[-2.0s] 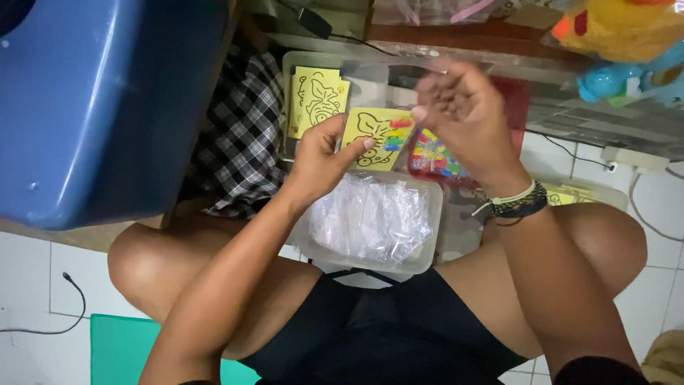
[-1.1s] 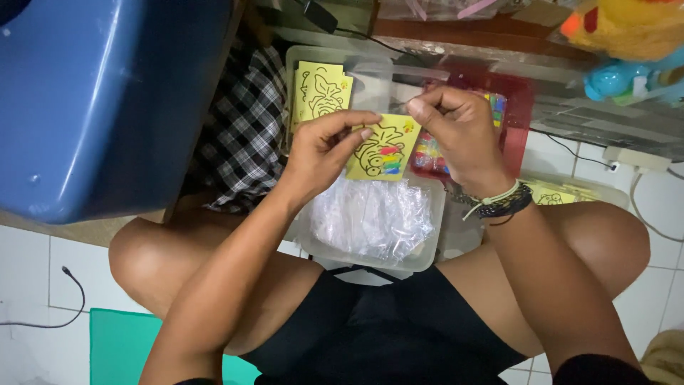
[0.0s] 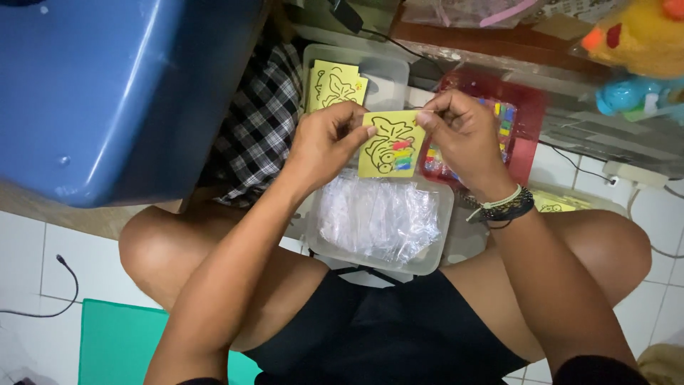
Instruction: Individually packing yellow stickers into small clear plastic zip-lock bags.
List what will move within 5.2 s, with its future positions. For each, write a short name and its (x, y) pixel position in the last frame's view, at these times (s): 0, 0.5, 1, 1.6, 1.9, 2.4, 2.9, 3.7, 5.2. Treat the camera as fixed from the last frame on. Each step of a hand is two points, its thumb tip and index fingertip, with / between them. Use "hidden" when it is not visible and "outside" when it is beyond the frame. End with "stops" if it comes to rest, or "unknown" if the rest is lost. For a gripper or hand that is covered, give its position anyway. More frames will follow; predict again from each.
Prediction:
yellow fish card packed in clear bag with colour strip: (391, 144) (397, 129) (404, 127) (471, 96) (659, 109) (536, 257) (517, 254) hidden hidden
small clear plastic bag: hidden hidden hidden hidden hidden hidden (357, 193) (406, 158) (394, 147)
left hand: (368, 133)/(368, 127) (370, 121)/(370, 118) (374, 117)/(371, 115) (372, 176)/(372, 169) (347, 203)/(359, 179) (344, 194)/(357, 171) (345, 194)/(353, 181) (382, 160)/(390, 157) (385, 148)/(387, 138)
right hand: (419, 118)/(422, 116) (417, 115)/(427, 115) (428, 112)/(433, 112) (497, 92)/(502, 89) outside (561, 267)/(562, 265) (535, 263)/(543, 256) (448, 182)/(467, 87) (407, 120)/(408, 119)

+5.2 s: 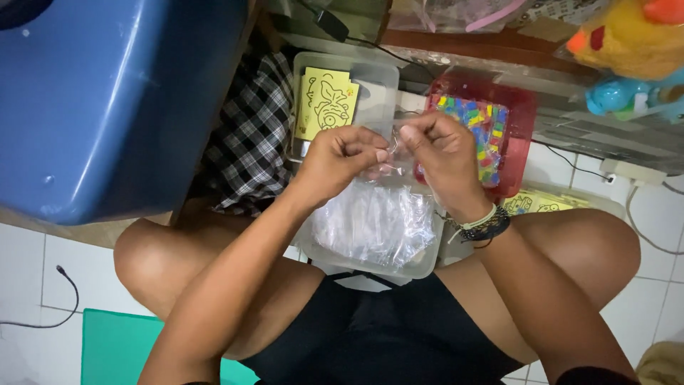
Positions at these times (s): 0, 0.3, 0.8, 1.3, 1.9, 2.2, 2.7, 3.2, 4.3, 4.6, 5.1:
yellow fish sticker card: (332, 106) (332, 106) (332, 106) (332, 106) (332, 106) (332, 106) (332, 106) (336, 132) (436, 100) (426, 110) (431, 91)
small clear plastic bag: (392, 155) (386, 153) (389, 150) (387, 138) (391, 139) (391, 153) (318, 55) (306, 60) (407, 158) (399, 161) (397, 146)
left hand: (383, 156)/(385, 145) (379, 155)/(380, 139) (380, 161)/(382, 144) (383, 156)/(368, 113) (380, 148)/(390, 131) (382, 159)/(389, 137) (316, 91)/(313, 79) (302, 95)/(302, 79) (386, 160)/(393, 145) stops
right hand: (405, 128)/(407, 127) (387, 163)/(395, 127) (388, 162)/(390, 136) (402, 146)/(411, 142) (398, 149)/(405, 119) (399, 160)/(402, 148) (361, 136)/(356, 129) (357, 85)/(350, 88) (471, 92)/(482, 91) (460, 89)/(463, 80) (478, 82)/(480, 83)

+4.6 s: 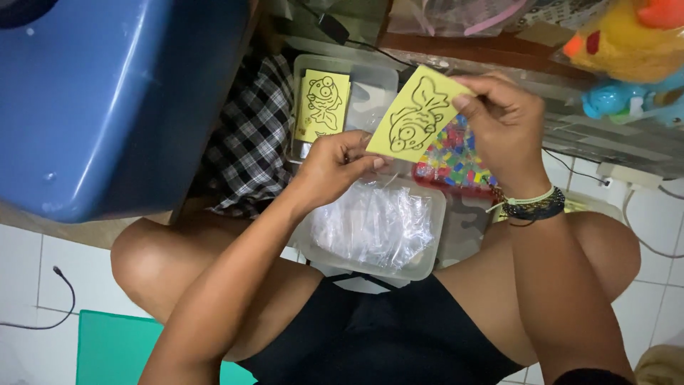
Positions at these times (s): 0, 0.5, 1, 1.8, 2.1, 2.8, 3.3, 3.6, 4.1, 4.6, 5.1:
yellow fish sticker card: (418, 114) (423, 96) (418, 111) (399, 133) (379, 160) (385, 150) (355, 120) (349, 127) (356, 128) (392, 156) (394, 157)
small clear plastic bag: (393, 165) (391, 149) (398, 164) (395, 149) (385, 144) (398, 123) (361, 91) (357, 96) (364, 98) (399, 141) (401, 139)
thin wooden stick: hidden hidden hidden hidden hidden hidden hidden hidden (417, 128) (444, 108) (409, 137)
left hand: (382, 162)/(388, 151) (382, 167)/(390, 150) (381, 169)/(391, 158) (379, 162)/(380, 156) (380, 156)/(377, 155) (376, 157)/(379, 150) (356, 127)/(348, 127) (354, 129)/(347, 129) (358, 130)/(351, 129) (380, 162)/(376, 155) (388, 165)/(385, 162)
right hand: (450, 94)/(453, 85) (467, 87)/(470, 88) (461, 94)/(464, 90) (431, 119)/(437, 103) (403, 151)/(404, 137) (440, 116)/(469, 58) (411, 152)/(415, 139) (418, 149)/(414, 142) (423, 135)/(423, 134) (464, 111)/(481, 96) (417, 127)/(424, 121)

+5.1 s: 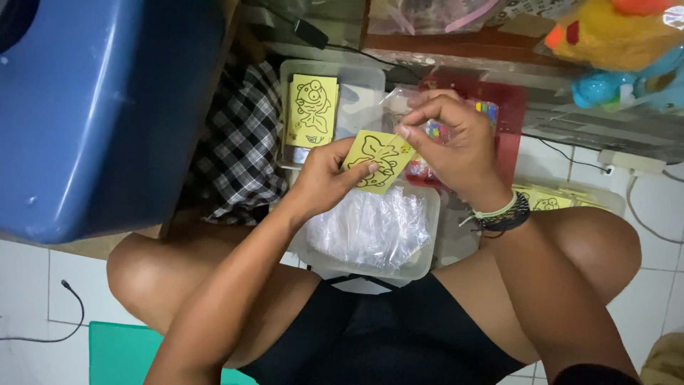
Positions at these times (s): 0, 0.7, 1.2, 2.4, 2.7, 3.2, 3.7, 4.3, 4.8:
yellow fish sticker card: (378, 161) (366, 153) (335, 127) (341, 130) (342, 133) (345, 132) (347, 138) (353, 141) (368, 163)
small clear plastic bag: (386, 142) (375, 128) (338, 97) (345, 103) (347, 106) (350, 105) (353, 112) (360, 117) (377, 145)
multicoloured strip packet: hidden hidden hidden hidden hidden (446, 130) (446, 130) (459, 122) (409, 118)
left hand: (375, 169)/(372, 166) (364, 159)/(359, 155) (341, 133)/(333, 137) (341, 135)/(334, 142) (342, 138)/(334, 143) (345, 137)/(339, 141) (347, 140)/(341, 142) (351, 144)/(348, 144) (359, 170)/(364, 155)
right hand: (400, 130)/(407, 124) (395, 129)/(397, 123) (442, 175)/(451, 135) (431, 154)/(431, 146) (424, 158)/(423, 152) (454, 142)/(444, 128) (458, 138)/(463, 136) (472, 126)/(469, 118) (435, 113)/(429, 103)

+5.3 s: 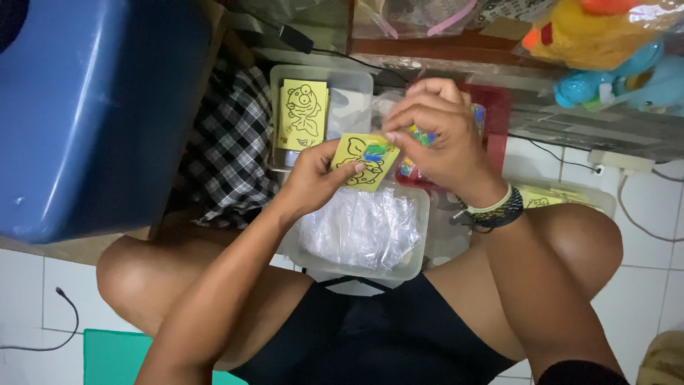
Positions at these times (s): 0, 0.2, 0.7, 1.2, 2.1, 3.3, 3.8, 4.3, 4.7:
yellow fish sticker card: (364, 161) (358, 154) (366, 169) (361, 165) (353, 154) (367, 139) (558, 100) (567, 228) (507, 225)
small clear plastic bag: (373, 144) (366, 131) (366, 152) (362, 145) (354, 150) (367, 137) (560, 98) (567, 228) (507, 225)
multicoloured strip packet: (375, 152) (367, 147) (376, 160) (364, 179) (354, 165) (379, 153) (574, 132) (560, 240) (507, 235)
left hand: (359, 169)/(364, 158) (354, 162)/(358, 152) (357, 162)/(358, 149) (341, 145)/(342, 118) (338, 145)/(344, 121) (344, 148)/(339, 146) (323, 201)/(325, 193) (347, 220)/(359, 191) (332, 220)/(347, 192)
right hand: (389, 139)/(389, 135) (394, 131)/(423, 49) (382, 141)/(380, 140) (384, 130)/(377, 136) (382, 137)/(383, 130) (391, 129)/(395, 125) (594, 97)/(589, 103) (581, 235)/(582, 238) (522, 230)/(521, 226)

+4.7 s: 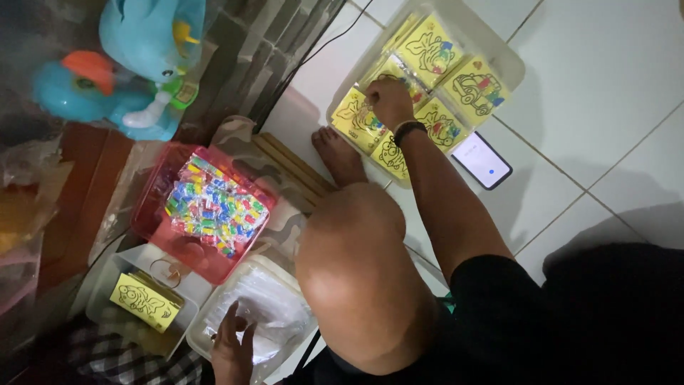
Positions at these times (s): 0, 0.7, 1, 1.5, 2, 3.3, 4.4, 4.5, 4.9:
yellow fish sticker card: (361, 118) (269, 159) hidden hidden hidden hidden hidden hidden hidden
small clear plastic bag: (361, 118) (269, 159) hidden hidden hidden hidden hidden hidden hidden
small clear plastic bag: hidden hidden (199, 375) outside outside (130, 382) (135, 378) (136, 376) (123, 368)
left hand: (252, 329)/(234, 305) (247, 343)/(242, 333) (205, 379)/(198, 373) outside outside outside/(115, 381) (147, 375)/(136, 368) (146, 376)/(134, 371) outside
right hand: (375, 100)/(369, 100) (288, 150)/(286, 189) outside/(71, 374) outside/(114, 368) outside/(83, 374) (126, 375)/(121, 365) (120, 384)/(84, 375) (140, 381)/(110, 380) (114, 358)/(124, 349)

